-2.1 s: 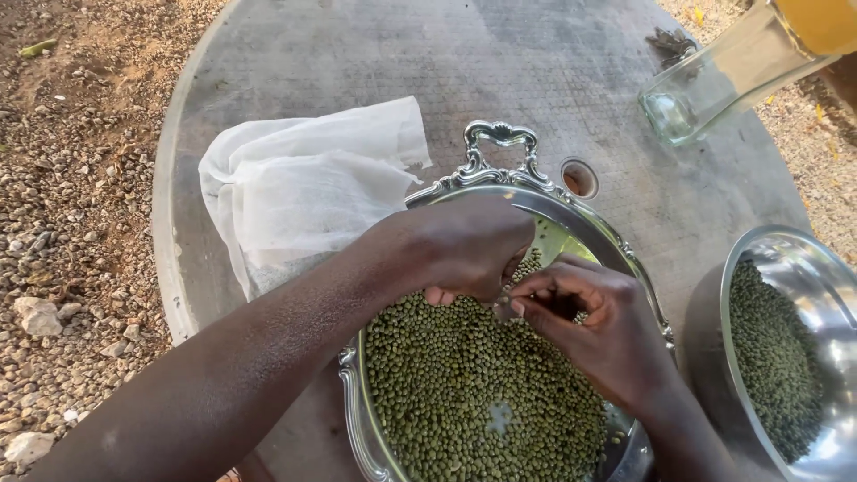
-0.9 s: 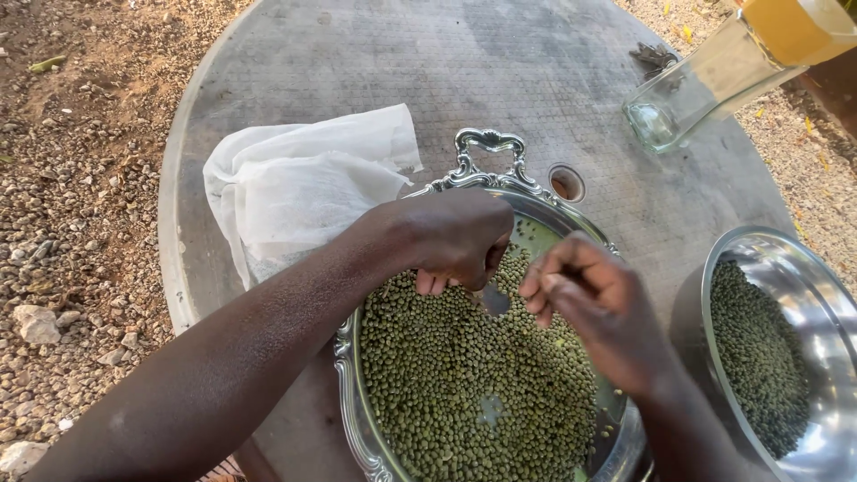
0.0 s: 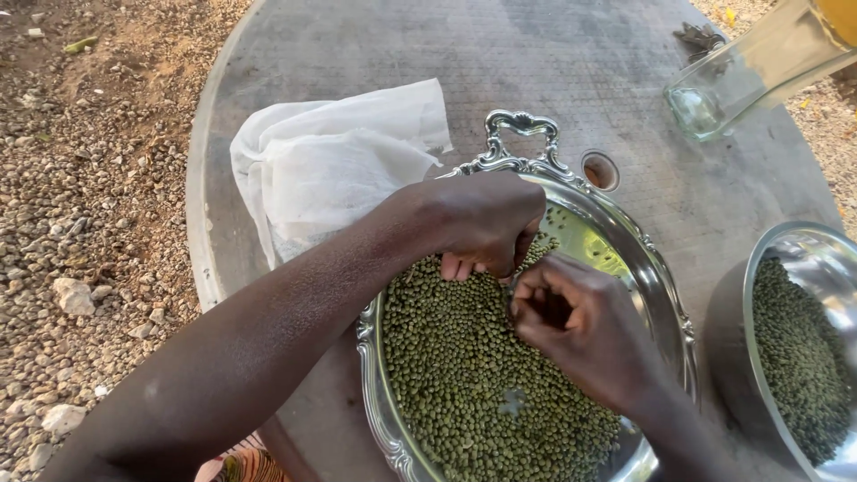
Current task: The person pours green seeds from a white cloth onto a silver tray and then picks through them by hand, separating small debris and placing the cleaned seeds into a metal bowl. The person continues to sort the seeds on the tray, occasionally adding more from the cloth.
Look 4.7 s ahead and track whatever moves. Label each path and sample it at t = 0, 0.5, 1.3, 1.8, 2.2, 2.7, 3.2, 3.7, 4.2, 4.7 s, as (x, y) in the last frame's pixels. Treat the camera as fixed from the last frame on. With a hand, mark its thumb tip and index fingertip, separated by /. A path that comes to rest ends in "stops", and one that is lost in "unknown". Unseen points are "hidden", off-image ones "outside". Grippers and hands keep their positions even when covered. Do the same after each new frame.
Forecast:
left hand: (497, 278)/(499, 279) (519, 295)/(519, 294) (510, 269)/(509, 279) (479, 224)/(480, 249) (427, 201)/(430, 239) (453, 213)/(448, 243) (530, 214)/(514, 190) (508, 172)/(497, 148) (532, 169)/(514, 159) (520, 178)/(512, 165)
right hand: (522, 317)/(520, 308) (578, 286)/(582, 287) (514, 318)/(512, 296) (550, 300)/(557, 302) (497, 348)/(483, 343) (480, 363)/(469, 356) (425, 378)/(429, 369) (514, 301)/(504, 301) (406, 295)/(401, 264) (384, 297)/(384, 274)

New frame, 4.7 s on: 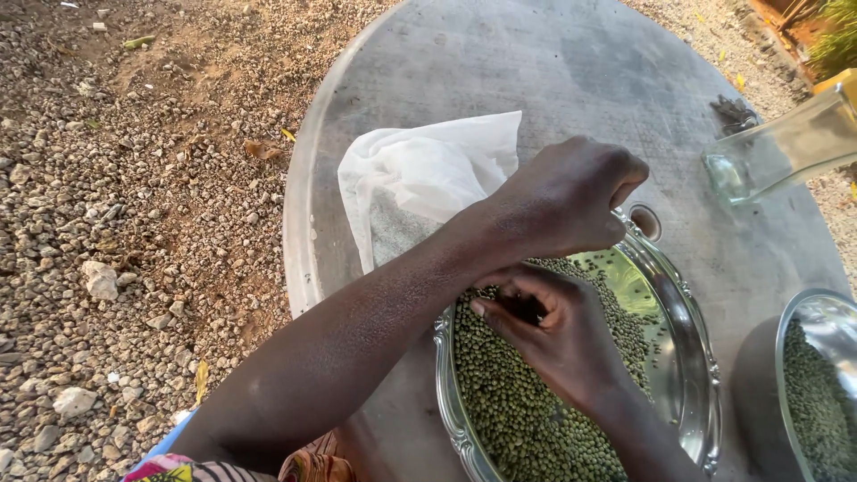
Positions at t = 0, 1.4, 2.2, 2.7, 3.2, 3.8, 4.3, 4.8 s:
small bit of debris: hidden (665, 310) (696, 299) (719, 302) (741, 305) (735, 309) hidden hidden
left hand: (599, 220)/(598, 208) (661, 315)/(657, 314) (708, 302)/(693, 310) (712, 301)/(705, 305) (741, 304)/(726, 301) (728, 310)/(718, 310) (610, 270)/(608, 260) (546, 319)/(590, 282)
right hand: (477, 311)/(479, 290) (669, 323)/(660, 305) (696, 309)/(676, 308) (733, 322)/(711, 307) (746, 324)/(723, 321) (738, 334)/(741, 300) outside outside

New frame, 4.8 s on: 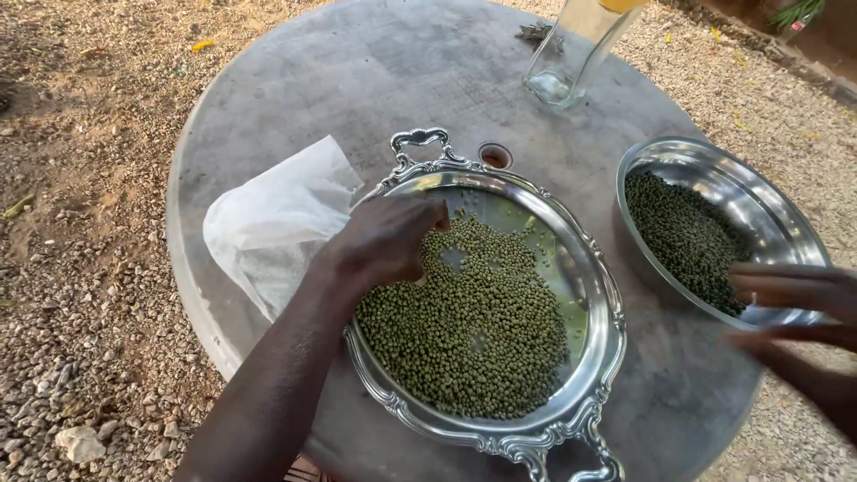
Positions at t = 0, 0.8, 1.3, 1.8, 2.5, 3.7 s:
pile of green seeds: (462, 319) (446, 312) (445, 308) (457, 315) (454, 309) (446, 317)
left hand: (422, 271)/(443, 226) (422, 125)/(434, 115) (366, 88)/(384, 73) (353, 83)/(372, 68) (374, 88)/(388, 69) (379, 88)/(397, 71)
right hand: (707, 327)/(709, 268) (394, 325)/(374, 270) (390, 317)/(372, 278) (474, 301)/(449, 317) (447, 315)/(439, 324) (408, 281)/(395, 269)

